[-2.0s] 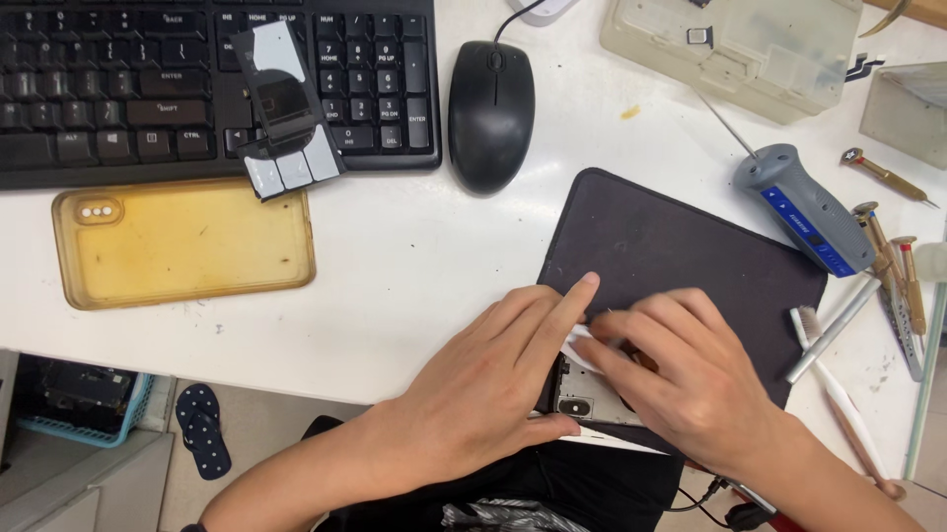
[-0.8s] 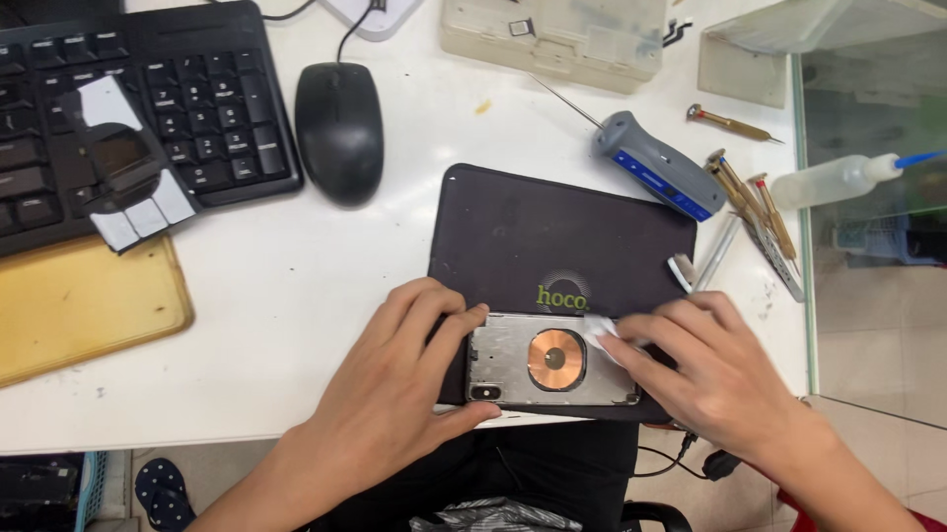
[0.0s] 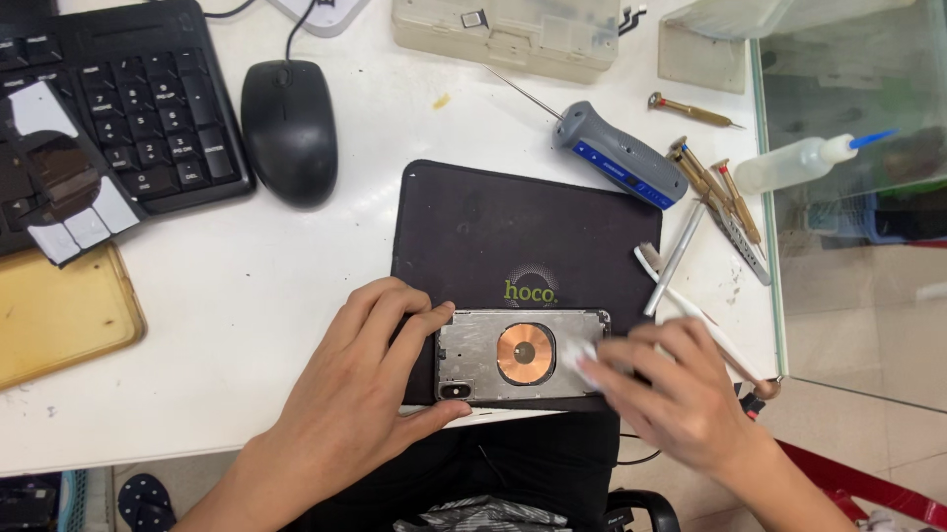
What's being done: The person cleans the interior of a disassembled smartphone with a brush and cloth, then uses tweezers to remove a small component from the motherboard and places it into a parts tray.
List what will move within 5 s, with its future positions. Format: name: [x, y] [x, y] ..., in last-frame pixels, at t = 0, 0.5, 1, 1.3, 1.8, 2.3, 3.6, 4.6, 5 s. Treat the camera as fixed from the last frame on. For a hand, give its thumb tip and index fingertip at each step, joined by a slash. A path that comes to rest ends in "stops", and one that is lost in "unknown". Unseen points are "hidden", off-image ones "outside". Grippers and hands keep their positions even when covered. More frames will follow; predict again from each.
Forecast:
white cleaning cloth: [580, 359] [533, 395] [492, 399] [507, 398] [504, 409] [486, 391] [490, 387] [503, 388] [475, 394]
left hand: [465, 414]/[444, 315] [469, 413]/[446, 311] [464, 415]/[442, 313] [460, 425]/[441, 319] [459, 429]/[441, 316] [457, 426]/[442, 316] [463, 437]/[441, 318] [450, 425]/[448, 319] [439, 422]/[447, 317]
right hand: [595, 390]/[580, 367] [554, 429]/[542, 403] [523, 436]/[504, 407] [525, 426]/[497, 400] [506, 437]/[482, 409] [502, 422]/[481, 403] [502, 417]/[483, 402] [512, 421]/[490, 403] [485, 430]/[447, 407]

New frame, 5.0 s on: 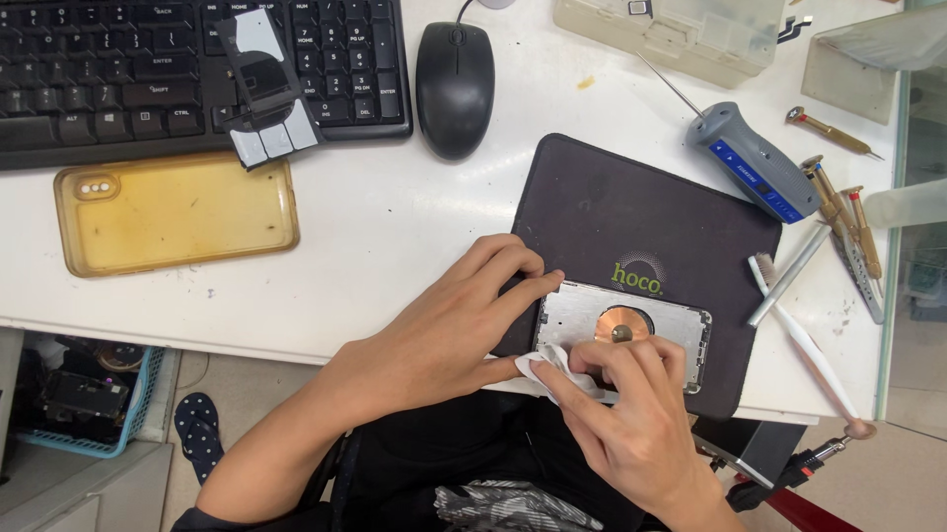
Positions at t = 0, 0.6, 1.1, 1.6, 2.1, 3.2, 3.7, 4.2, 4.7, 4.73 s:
open smartphone housing: [621, 334] [621, 333] [619, 331] [613, 336] [616, 338] [621, 303] [610, 307] [599, 316] stops
white cleaning cloth: [549, 366] [554, 307] [668, 289] [672, 317] [684, 393] [825, 290] stops
left hand: [524, 377]/[558, 278] [530, 375]/[552, 275] [543, 370]/[544, 275] [538, 375]/[542, 277] [538, 376]/[541, 277] [576, 265]/[552, 258] [587, 317]/[565, 274] [575, 315]/[568, 266] [581, 319]/[582, 274] [580, 319]/[580, 274]
right hand: [560, 398]/[535, 364] [563, 332]/[562, 301] [670, 322]/[674, 303] [679, 343]/[689, 321] [699, 415]/[712, 396] [659, 314]/[661, 260] [646, 291]/[625, 262] [635, 301]/[611, 265] [619, 323]/[596, 275] [619, 319]/[594, 274]

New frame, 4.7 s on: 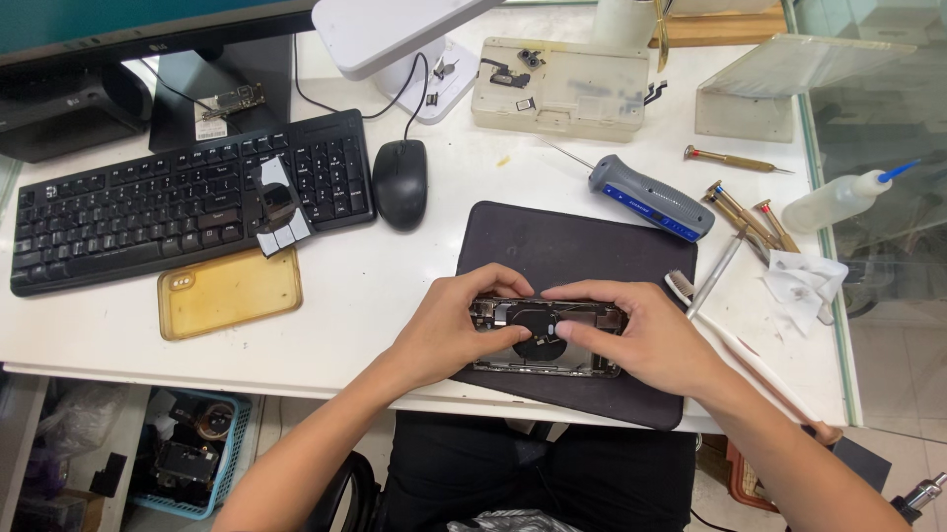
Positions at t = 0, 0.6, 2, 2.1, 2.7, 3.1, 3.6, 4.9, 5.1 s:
left hand: [526, 336]/[526, 300] [521, 339]/[524, 290] [518, 346]/[529, 309] [516, 346]/[527, 310] [525, 348]/[532, 312] [527, 398]/[535, 302] [524, 373]/[528, 296] [379, 284]/[362, 262] [287, 262]/[262, 242]
right hand: [560, 333]/[545, 300] [565, 333]/[548, 297] [555, 341]/[541, 300] [558, 344]/[539, 301] [561, 351]/[545, 306] [572, 343]/[568, 295] [640, 319]/[639, 282] [656, 316]/[649, 291] [662, 308]/[657, 289]

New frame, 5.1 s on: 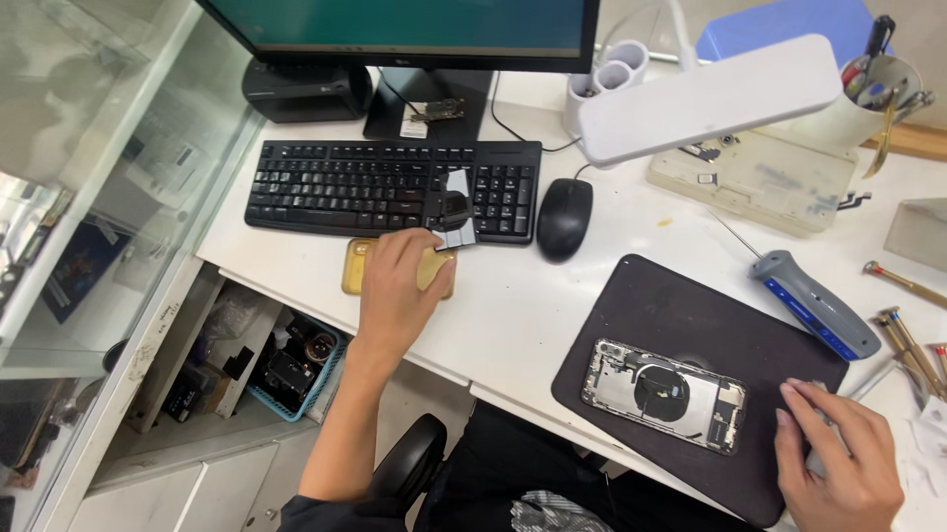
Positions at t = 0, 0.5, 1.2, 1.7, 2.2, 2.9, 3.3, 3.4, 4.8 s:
open smartphone housing: [663, 396] [663, 396] [663, 396] [663, 396] [652, 397] [647, 403] stops
phone motherboard: [435, 109] [464, 137] [491, 231] [655, 389] [656, 382] [638, 382] [631, 374] [631, 373] [633, 361]
left hand: [452, 266]/[439, 245] [457, 156]/[452, 124] [478, 243]/[470, 230] [629, 413]/[632, 371] [587, 419]/[598, 340] [581, 432]/[605, 344] [583, 433]/[603, 348] [584, 431]/[603, 348] [586, 429]/[607, 381]
right hand: [789, 414]/[790, 395] [772, 391]/[775, 371] [758, 419]/[765, 388] [665, 429]/[669, 378] [673, 425]/[675, 383] [662, 428]/[658, 384] [653, 416]/[657, 374] [653, 415]/[658, 373] [648, 403]/[654, 360]

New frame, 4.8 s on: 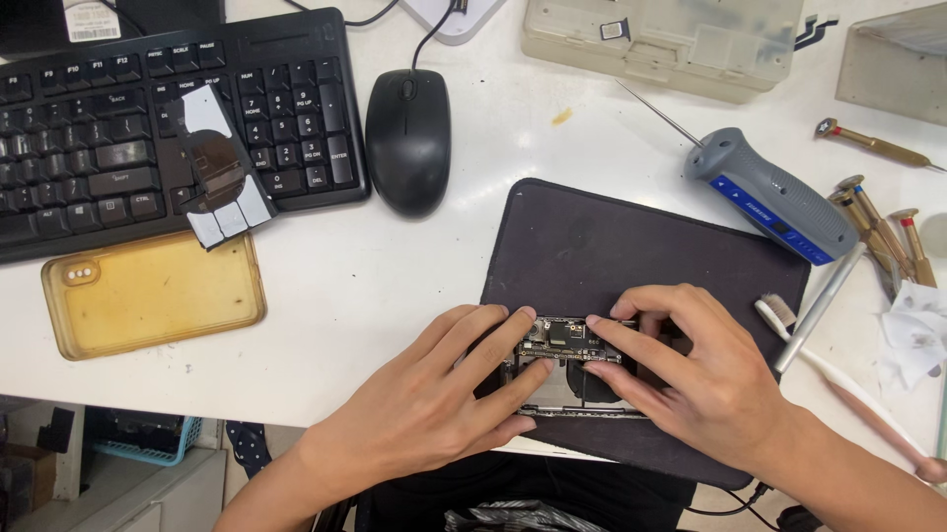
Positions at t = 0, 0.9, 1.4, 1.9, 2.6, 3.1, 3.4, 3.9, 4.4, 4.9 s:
right hand: [594, 370]/[593, 321] [581, 410]/[586, 372] [590, 392]/[590, 371] [591, 394]/[588, 375] [587, 388]/[590, 369] [603, 392]/[605, 363] [647, 406]/[646, 384] [638, 425]/[628, 392] [624, 389]/[632, 361] [634, 372]/[645, 353]

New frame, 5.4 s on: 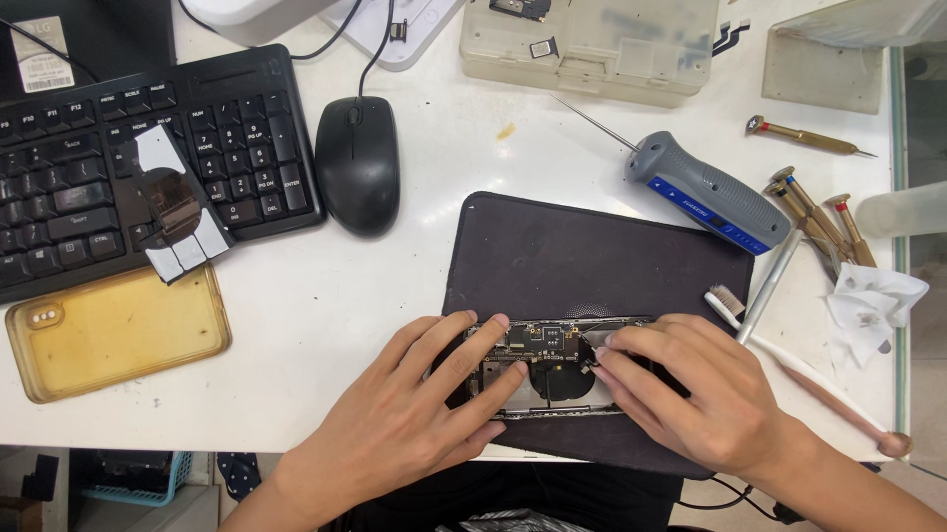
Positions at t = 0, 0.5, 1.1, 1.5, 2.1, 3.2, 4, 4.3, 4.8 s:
white cleaning cloth: [873, 309] [873, 309] [873, 309] [873, 309] [873, 309] [880, 286] [841, 263] stops
curved metal tweezers: hidden hidden hidden hidden hidden hidden hidden [807, 389] [668, 361]
left hand: [499, 434]/[517, 369] [499, 434]/[511, 359] [506, 440]/[512, 351] [506, 437]/[512, 339] [522, 435]/[534, 340] [533, 443]/[540, 349] [536, 440]/[540, 340] [542, 435]/[543, 336] [542, 440]/[534, 342]
right hand: [600, 372]/[608, 352] [583, 372]/[569, 331] [609, 379]/[606, 348] [798, 373]/[813, 345] [831, 334]/[831, 304] [845, 283]/[863, 267] unknown

